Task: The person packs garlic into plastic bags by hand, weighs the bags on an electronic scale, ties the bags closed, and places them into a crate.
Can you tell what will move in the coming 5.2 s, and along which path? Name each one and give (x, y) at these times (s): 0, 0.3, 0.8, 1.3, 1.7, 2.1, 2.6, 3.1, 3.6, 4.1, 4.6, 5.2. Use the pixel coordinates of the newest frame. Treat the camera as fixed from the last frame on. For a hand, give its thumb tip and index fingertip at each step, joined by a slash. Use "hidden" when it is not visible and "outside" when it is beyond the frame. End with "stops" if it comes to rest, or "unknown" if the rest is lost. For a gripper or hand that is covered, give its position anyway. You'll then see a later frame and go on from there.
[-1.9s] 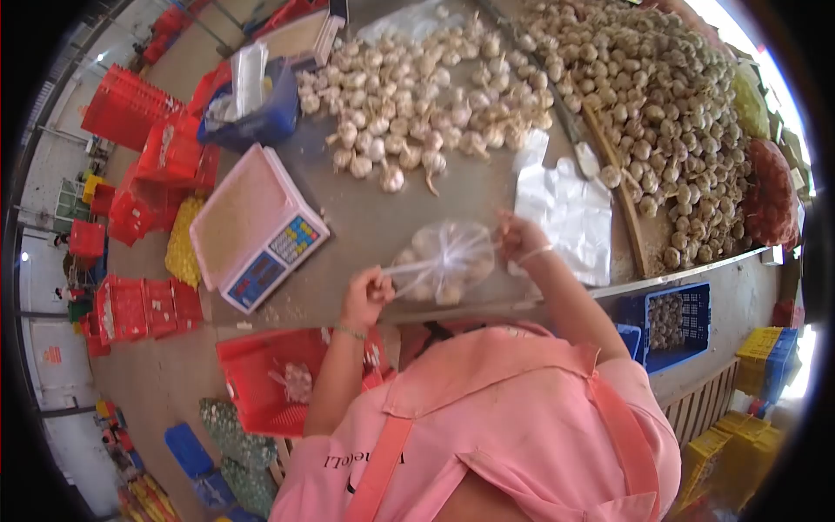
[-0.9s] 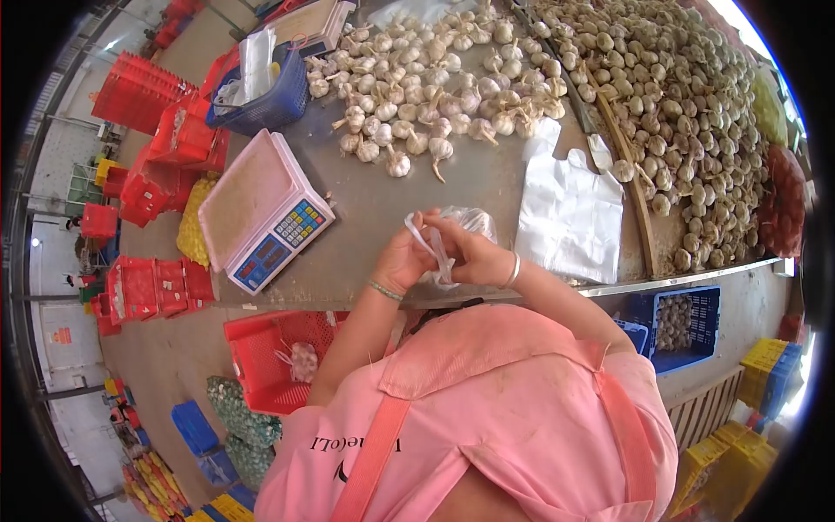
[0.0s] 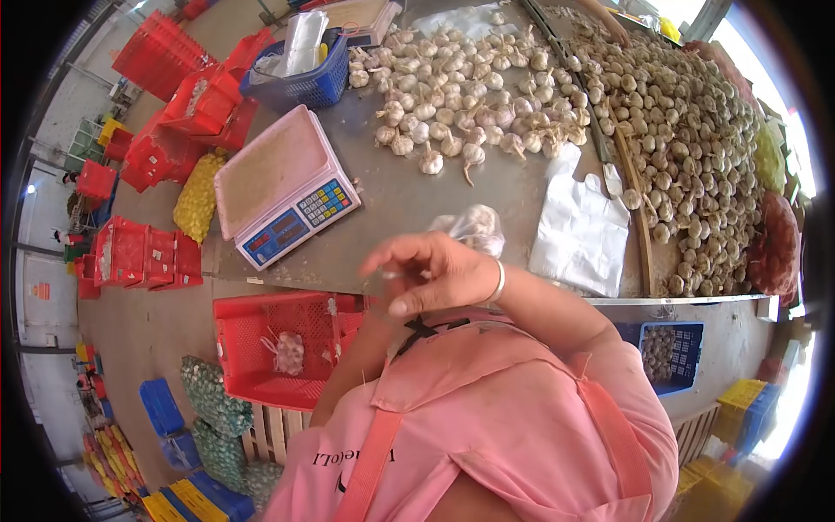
clear plastic bag of garlic: (470, 235) (312, 326) (293, 339) stops
clear plastic bag of garlic: hidden hidden hidden hidden hidden hidden (573, 226) (593, 232) (738, 270) (555, 217) (448, 264) (414, 287)
left hand: (416, 256)/(426, 239) (261, 323)/(267, 321) (365, 280)/(361, 276) (394, 256)/(388, 259) (396, 256)/(391, 261) (395, 255)/(390, 262) (395, 257)/(388, 262) (570, 213)/(566, 190) (599, 254)/(600, 225) (555, 214)/(549, 202) (422, 252)/(439, 239) (361, 266)/(381, 252)
right hand: (403, 307)/(375, 268) (402, 261)/(395, 244) (526, 224)/(533, 205) (563, 115)/(577, 108) (517, 102)/(526, 89) (553, 108)/(563, 98) (571, 230)/(579, 217) (592, 231)/(595, 229) (738, 287)/(735, 270) (561, 224)/(557, 208) (484, 251)/(474, 238) (465, 281)/(464, 278)

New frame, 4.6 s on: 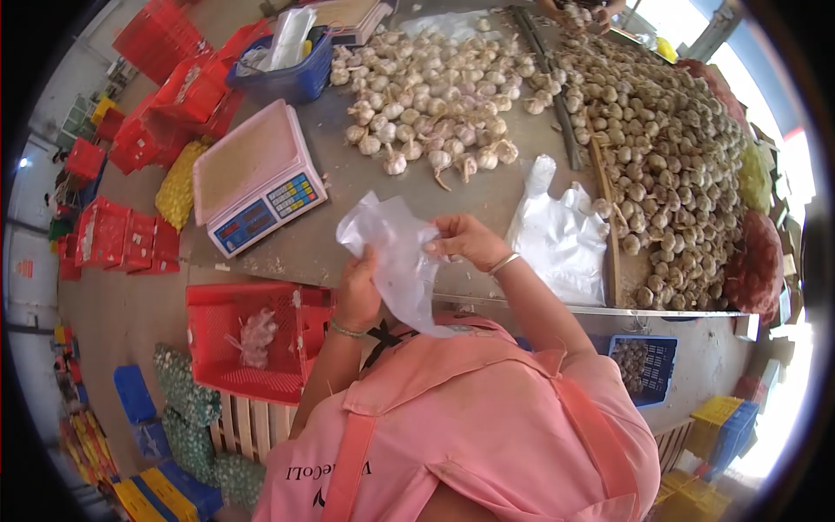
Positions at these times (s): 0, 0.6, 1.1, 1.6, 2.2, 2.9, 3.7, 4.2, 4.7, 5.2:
clear plastic bag of garlic: (394, 258) (360, 279) (346, 281) (416, 270) (487, 237) (481, 179) (440, 195) (233, 128) (216, 165) (201, 153)
pile of white garlic bulbs: (428, 98) (428, 98) (428, 98) (428, 98) (428, 98) (440, 100) (433, 79) stops
left hand: (367, 245)/(387, 234) (312, 256)/(332, 244) (381, 301)/(376, 274) (334, 276)/(330, 246) (455, 212)/(454, 212) (427, 154)/(421, 158) (350, 188)/(354, 186) (160, 167)/(161, 159) (173, 192)/(175, 187) (171, 165)/(172, 156)
right hand: (430, 248)/(423, 235) (409, 277)/(409, 274) (373, 313)/(391, 313) (512, 254)/(514, 253) (539, 206)/(532, 198) (518, 133)/(522, 134) (499, 153)/(502, 154) (292, 81)/(297, 81) (324, 140)/(338, 124) (362, 161)/(369, 137)

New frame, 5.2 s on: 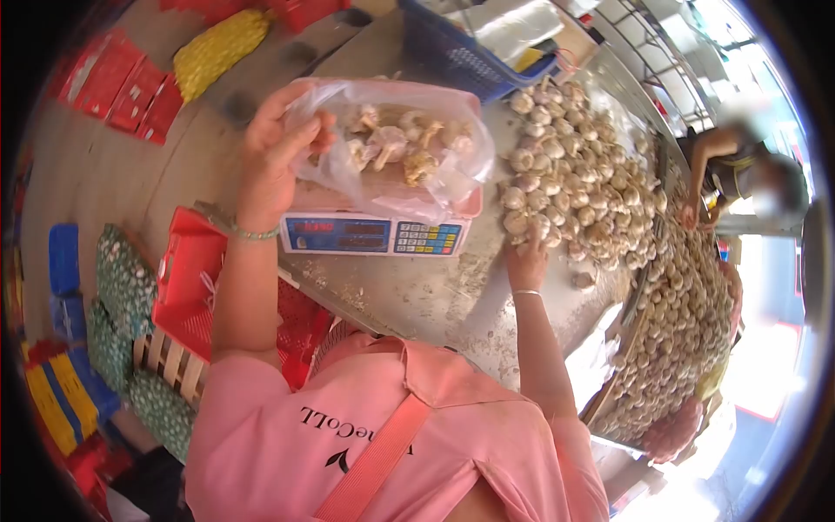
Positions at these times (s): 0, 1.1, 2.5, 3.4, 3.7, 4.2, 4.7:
clear plastic bag of garlic: (394, 147) (416, 149) (411, 154) (465, 310) (499, 323) (494, 311) (493, 305)
left hand: (312, 121)/(313, 90) (286, 143)/(294, 111) (272, 155)/(283, 122) (543, 308)/(539, 291) (582, 386)/(569, 378) (539, 328)/(540, 340) (530, 315)/(525, 329)
right hand: (514, 244)/(536, 226) (432, 179)/(426, 142) (394, 179)/(403, 122) (654, 366)/(659, 362) (607, 397)/(635, 353) (584, 378)/(596, 361) (592, 343)/(593, 331)

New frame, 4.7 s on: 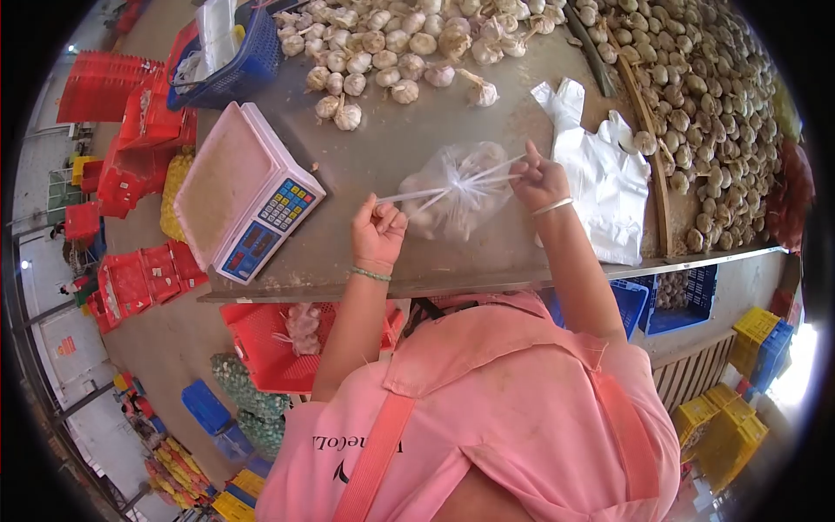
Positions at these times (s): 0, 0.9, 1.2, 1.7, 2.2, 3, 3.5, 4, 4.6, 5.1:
clear plastic bag of garlic: (457, 191) (465, 195) (459, 199) (481, 249) (329, 296) (284, 321) stops
empty clear plastic bag: hidden hidden hidden hidden hidden (596, 190) (653, 175) (724, 168) (473, 249) (466, 223)
left hand: (367, 192)/(370, 208) (433, 192)/(447, 190) (406, 189)/(419, 198) (458, 260)/(441, 226) (271, 372)/(263, 365) (386, 232)/(389, 231) (588, 209)/(593, 180) (638, 217)/(617, 184) (417, 253)/(441, 231) (360, 199)/(367, 188)
right hand: (532, 147)/(528, 132) (489, 245)/(476, 211) (547, 198)/(540, 192) (429, 323)/(401, 284) (379, 264)/(369, 247) (590, 219)/(600, 211) (693, 178)/(682, 171) (700, 174)/(692, 171) (500, 229)/(479, 201) (503, 205)/(516, 205)

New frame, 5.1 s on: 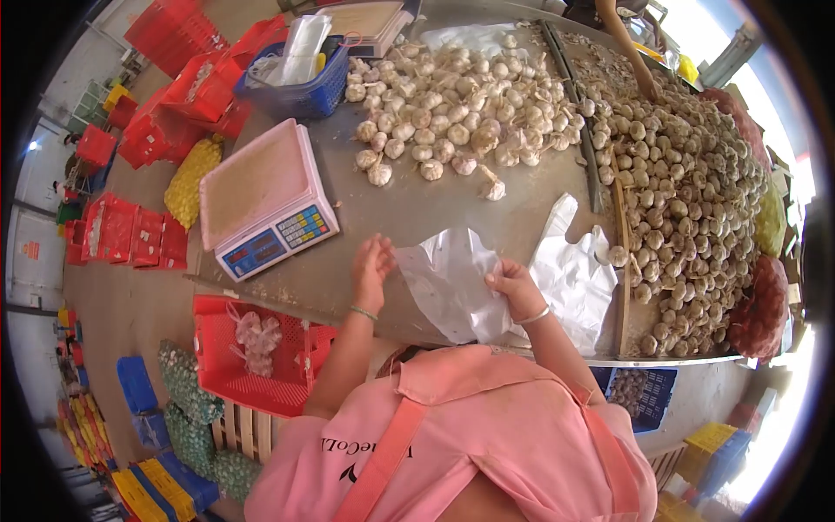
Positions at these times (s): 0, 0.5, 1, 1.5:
empty clear plastic bag: (453, 284) (499, 271) (500, 269) (483, 275)
pile of white garlic bulbs: (457, 107) (462, 106) (474, 106) (500, 116)
left hand: (373, 242)/(380, 236) (386, 131)/(372, 124) (441, 167)/(427, 154) (482, 281)/(473, 266)
right hand: (486, 278)/(496, 280) (523, 292)/(524, 294) (523, 280)/(523, 276) (461, 302)/(469, 298)

